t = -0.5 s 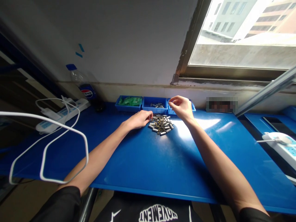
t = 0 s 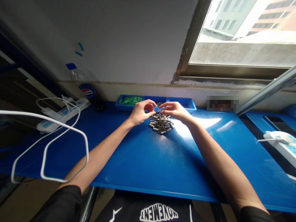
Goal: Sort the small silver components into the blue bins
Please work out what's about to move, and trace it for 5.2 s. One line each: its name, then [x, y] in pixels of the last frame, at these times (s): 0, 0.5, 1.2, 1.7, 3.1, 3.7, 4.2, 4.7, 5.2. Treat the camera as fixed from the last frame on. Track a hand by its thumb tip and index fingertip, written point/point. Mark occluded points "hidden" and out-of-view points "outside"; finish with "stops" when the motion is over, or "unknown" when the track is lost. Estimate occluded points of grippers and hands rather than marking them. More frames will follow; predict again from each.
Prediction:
small dark screw: [156, 112] [162, 108] hidden hidden hidden hidden hidden hidden hidden
small dark screw: hidden hidden hidden hidden hidden [158, 110] [158, 113] [176, 102] hidden
left hand: [156, 113]/[156, 107] [156, 116]/[156, 114] [152, 120]/[156, 119] [155, 115]/[158, 112] [152, 119]/[154, 120] [157, 113]/[158, 109] [158, 114]/[158, 108] [154, 120]/[156, 118] [152, 119]/[152, 120]
right hand: [161, 113]/[159, 110] [162, 110]/[162, 109] [172, 102]/[170, 102] [165, 106]/[165, 106] [173, 102]/[172, 102] [162, 109]/[161, 109] [160, 113]/[159, 112] [178, 103]/[176, 101] [173, 104]/[172, 104]

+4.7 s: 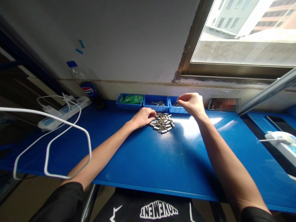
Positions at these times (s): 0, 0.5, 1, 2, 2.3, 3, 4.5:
small dark screw: hidden hidden hidden [158, 112] [164, 107] hidden hidden
left hand: [155, 119]/[156, 117] [153, 118]/[153, 119] [152, 116]/[153, 117] [158, 113]/[155, 110] [154, 117]/[155, 114] [150, 116]/[153, 115] [155, 119]/[158, 120]
right hand: [179, 101]/[177, 100] [174, 103]/[173, 103] [170, 106]/[169, 107] [161, 112]/[160, 110] [165, 109]/[164, 108] [170, 105]/[171, 105] [178, 101]/[176, 100]

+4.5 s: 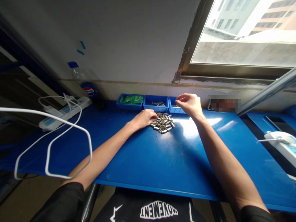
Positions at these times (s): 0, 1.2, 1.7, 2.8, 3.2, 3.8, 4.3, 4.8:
small dark screw: hidden [160, 110] [178, 100] hidden hidden hidden hidden hidden
small silver cylinder: hidden hidden hidden hidden hidden hidden [153, 122] [161, 116]
left hand: [155, 119]/[158, 120] [160, 111]/[158, 111] [156, 120]/[156, 120] [155, 118]/[153, 120] [159, 117]/[157, 119] [156, 119]/[156, 119] [151, 124]/[151, 123] [161, 119]/[160, 118]
right hand: [178, 102]/[176, 100] [161, 111]/[162, 110] [179, 100]/[178, 99] [167, 108]/[166, 108] [168, 114]/[167, 113] [173, 110]/[172, 110] [173, 110]/[172, 108] [164, 117]/[163, 116]

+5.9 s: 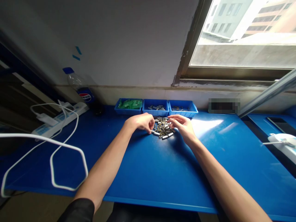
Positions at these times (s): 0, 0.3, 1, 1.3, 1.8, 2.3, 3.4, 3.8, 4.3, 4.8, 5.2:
small silver cylinder: [153, 131] [156, 122] [158, 108] hidden hidden hidden hidden hidden hidden hidden hidden
small silver cylinder: hidden hidden hidden hidden [155, 125] [162, 119] hidden hidden hidden hidden hidden
small silver cylinder: hidden hidden hidden hidden hidden hidden hidden hidden hidden [156, 122] [166, 118]
left hand: [150, 135]/[151, 131] [156, 126]/[156, 123] [159, 111]/[158, 109] [155, 114]/[157, 113] [152, 128]/[154, 128] [161, 121]/[162, 119] [151, 128]/[152, 129] [149, 127]/[151, 128] [150, 124]/[154, 125] [150, 128]/[157, 125] [165, 120]/[164, 118]
right hand: [170, 119]/[168, 119] [168, 120]/[168, 120] [168, 120]/[167, 120] [169, 119]/[168, 120] [170, 119]/[169, 120] [168, 121]/[167, 119] [174, 116]/[174, 114] [174, 117]/[173, 115] [174, 118]/[173, 116] [174, 118]/[173, 116] [170, 120]/[169, 118]

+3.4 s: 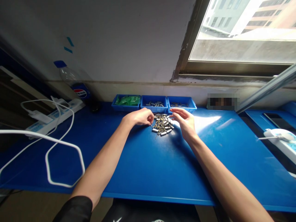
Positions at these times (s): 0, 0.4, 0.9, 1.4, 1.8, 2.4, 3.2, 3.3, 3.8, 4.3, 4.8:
small silver cylinder: hidden hidden hidden [154, 119] [164, 114] hidden hidden hidden hidden hidden hidden
small silver cylinder: hidden hidden hidden hidden hidden hidden [156, 120] [155, 118] [163, 112] hidden hidden
left hand: [149, 125]/[150, 125] [148, 124]/[149, 124] [149, 121]/[152, 121] [148, 124]/[155, 121] [164, 117]/[162, 115] [156, 124]/[157, 122] [151, 124]/[157, 120] [150, 122]/[156, 118] [164, 113]/[163, 111] [160, 121]/[160, 117] [151, 124]/[155, 124]
right hand: [173, 113]/[172, 111] [172, 114]/[171, 112] [173, 114]/[171, 112] [172, 114]/[171, 113] [169, 116]/[167, 114] [173, 112]/[175, 103] [171, 114]/[170, 110] [171, 114]/[170, 110] [166, 117]/[166, 113] [170, 114]/[169, 112] [171, 113]/[172, 109]

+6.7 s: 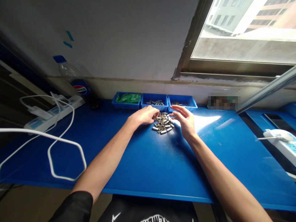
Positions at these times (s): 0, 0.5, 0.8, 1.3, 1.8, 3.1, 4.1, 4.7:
small silver cylinder: [156, 118] [159, 115] [162, 113] hidden hidden hidden hidden hidden
small silver cylinder: hidden hidden hidden hidden [156, 122] [161, 114] hidden hidden
left hand: [151, 121]/[156, 121] [157, 117]/[161, 114] [161, 115]/[162, 111] [157, 125]/[156, 122] [153, 124]/[156, 124] [161, 116]/[161, 114] [157, 118]/[161, 116] [164, 117]/[164, 112]
right hand: [173, 111]/[172, 107] [171, 113]/[170, 110] [166, 116]/[165, 113] [172, 111]/[172, 105] [171, 112]/[171, 106] [168, 115]/[167, 112] [172, 113]/[171, 110] [167, 116]/[165, 115]

